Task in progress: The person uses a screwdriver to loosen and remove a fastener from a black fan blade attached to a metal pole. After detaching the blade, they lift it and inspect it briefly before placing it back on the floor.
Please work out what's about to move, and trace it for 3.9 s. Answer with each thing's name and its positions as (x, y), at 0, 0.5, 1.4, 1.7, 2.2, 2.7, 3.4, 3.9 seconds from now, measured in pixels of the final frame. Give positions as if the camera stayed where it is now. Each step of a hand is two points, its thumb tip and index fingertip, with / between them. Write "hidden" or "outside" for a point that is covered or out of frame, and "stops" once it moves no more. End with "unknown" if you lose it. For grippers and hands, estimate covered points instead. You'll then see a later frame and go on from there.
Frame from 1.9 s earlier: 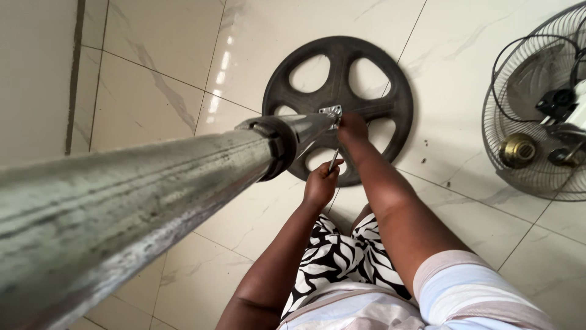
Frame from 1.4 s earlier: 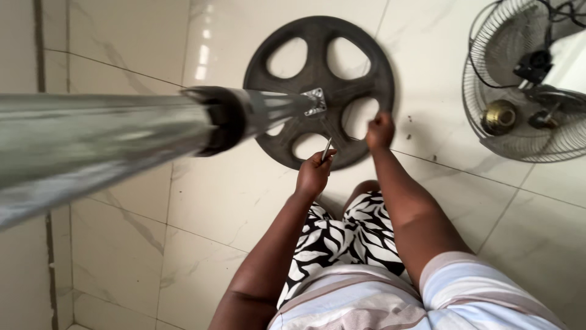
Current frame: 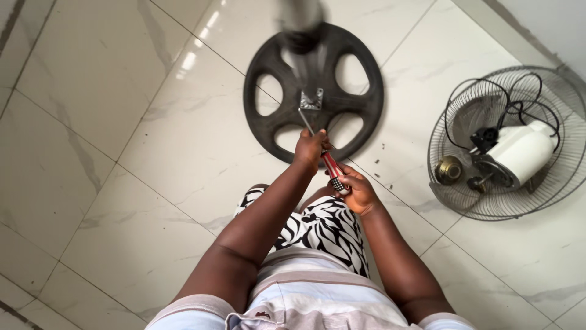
grey metal fan pole: (302, 39) (302, 39) (375, 81) (373, 91) (382, 96) (384, 99) stops
red-handled screwdriver: (326, 158) (338, 156) (362, 145) (362, 140) (362, 135) stops
left hand: (323, 128)/(319, 125) (369, 117)/(361, 67) (374, 114)/(360, 89) (377, 127)/(363, 101) (375, 129)/(370, 111) (373, 128)/(371, 114) stops
right hand: (341, 174)/(331, 162) (335, 160)/(337, 153) (366, 152)/(370, 144) (363, 144)/(368, 135) (364, 138)/(365, 132) (363, 137)/(364, 133) (355, 135)/(361, 131) (358, 135)/(363, 131)

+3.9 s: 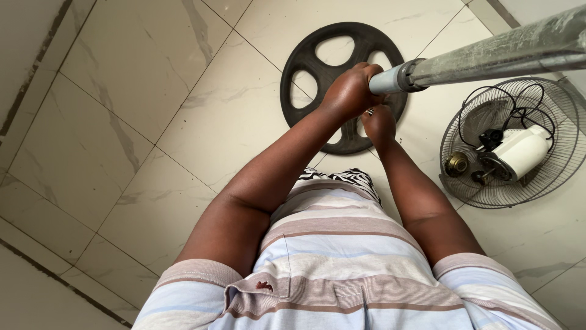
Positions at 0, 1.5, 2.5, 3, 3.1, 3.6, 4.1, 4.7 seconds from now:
grey metal fan pole: (396, 79) (396, 77) (387, 78) (385, 78) (385, 77) (384, 72) stops
right hand: (362, 112)/(368, 109) (356, 106)/(358, 89) (361, 105)/(373, 97) (359, 109)/(359, 92) (361, 106)/(359, 94) (366, 109)/(369, 86) (360, 105)/(363, 92) (364, 110)/(365, 100)

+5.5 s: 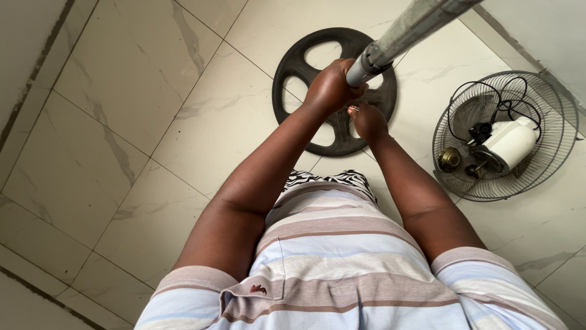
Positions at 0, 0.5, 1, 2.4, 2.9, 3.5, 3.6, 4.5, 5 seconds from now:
grey metal fan pole: (365, 66) (364, 65) (364, 65) (364, 68) (365, 68) (363, 66) (362, 66) (327, 40) (327, 50)
red-handled screwdriver: (351, 109) (350, 110) (351, 111) (349, 110) (351, 108) (355, 112) (359, 115) (389, 144) (404, 147)
left hand: (365, 91)/(360, 69) (365, 88)/(358, 73) (365, 89)/(359, 72) (365, 91)/(359, 74) (364, 90)/(359, 76) (365, 90)/(359, 72) (365, 88)/(358, 72) (349, 65)/(338, 56) (355, 80)/(345, 73)
right hand: (351, 112)/(356, 108) (352, 112)/(356, 102) (356, 121)/(350, 117) (355, 111)/(348, 107) (353, 108)/(355, 97) (363, 117)/(355, 114) (372, 120)/(364, 117) (409, 151)/(408, 150) (401, 168)/(401, 161)

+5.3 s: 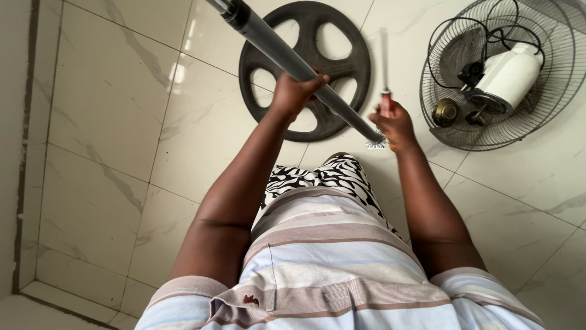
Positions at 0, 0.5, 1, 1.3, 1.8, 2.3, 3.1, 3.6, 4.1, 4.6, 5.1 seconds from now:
black round fan base: (305, 72) (305, 72) (305, 72) (305, 72) (305, 72) (305, 72) (305, 72) (305, 72) (305, 72) (305, 72) (285, 42)
grey metal fan pole: (279, 52) (305, 49) (301, 43) (277, 34) (355, 26) (417, 49) (411, 47) (431, 31) stops
red-handled screwdriver: (385, 92) (369, 99) (350, 75) (348, 86) (367, 94) (370, 103) (365, 101) (358, 99) (391, 119) (392, 111) (399, 113)
left hand: (326, 77)/(318, 73) (351, 89)/(348, 89) (351, 95)/(357, 68) (334, 74)/(338, 67) (372, 68)/(359, 64) (381, 91)/(369, 91) (374, 93)/(363, 96) (383, 104)/(369, 104) (364, 119)/(351, 115) (314, 115)/(305, 115) (281, 118)/(278, 120)
right hand: (374, 116)/(379, 105) (369, 106)/(366, 95) (358, 91)/(356, 73) (342, 124)/(367, 79) (379, 132)/(389, 130) (407, 122)/(422, 123) (417, 118)/(433, 115) (358, 129)/(355, 124) (384, 132)/(394, 129) (376, 116)/(393, 103) (295, 100)/(317, 79)

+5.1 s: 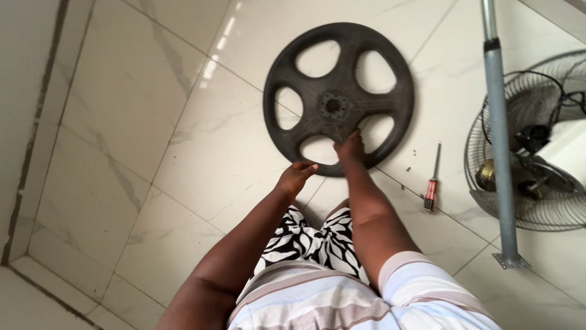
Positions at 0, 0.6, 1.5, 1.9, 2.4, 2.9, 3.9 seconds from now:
black round fan base: (337, 101) (345, 80) (401, 85) (407, 64) (406, 45) (411, 48) (411, 61)
left hand: (316, 166)/(312, 164) (272, 104)/(267, 107) (375, 162)/(382, 156) (373, 163)/(391, 158) (374, 172)/(401, 164) stops
right hand: (332, 144)/(359, 127) (344, 129)/(362, 117) (476, 113)/(479, 91) (479, 136)/(489, 97) (490, 150)/(504, 97) (491, 157)/(507, 102) (485, 151)/(498, 101)

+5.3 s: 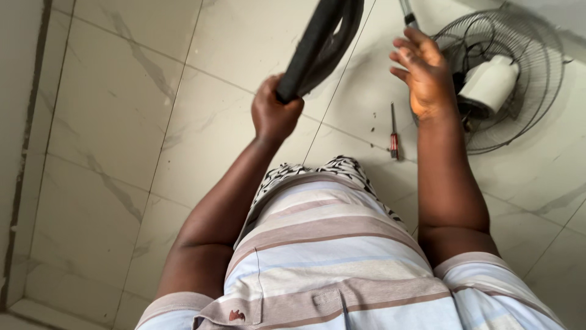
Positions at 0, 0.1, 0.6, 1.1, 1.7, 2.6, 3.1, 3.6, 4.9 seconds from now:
black round fan base: (325, 41) (318, 43) (278, 42) (287, 48) (300, 41) (363, 19) (367, 16) (367, 21) (314, 44)
left hand: (294, 97)/(286, 75) (288, 91)/(279, 70) (266, 79)/(258, 60) (267, 78)/(256, 64) (302, 92)/(284, 69) (345, 147)/(362, 126) (344, 146)/(362, 129) (340, 147)/(359, 127) (243, 101)/(243, 95)
right hand: (402, 52)/(407, 32) (401, 66)/(402, 56) (377, 74)/(378, 69) (365, 77)/(365, 75) (382, 61)/(355, 67) (406, 49)/(358, 37) (408, 51)/(362, 38) (406, 54)/(361, 41) (367, 99)/(374, 91)

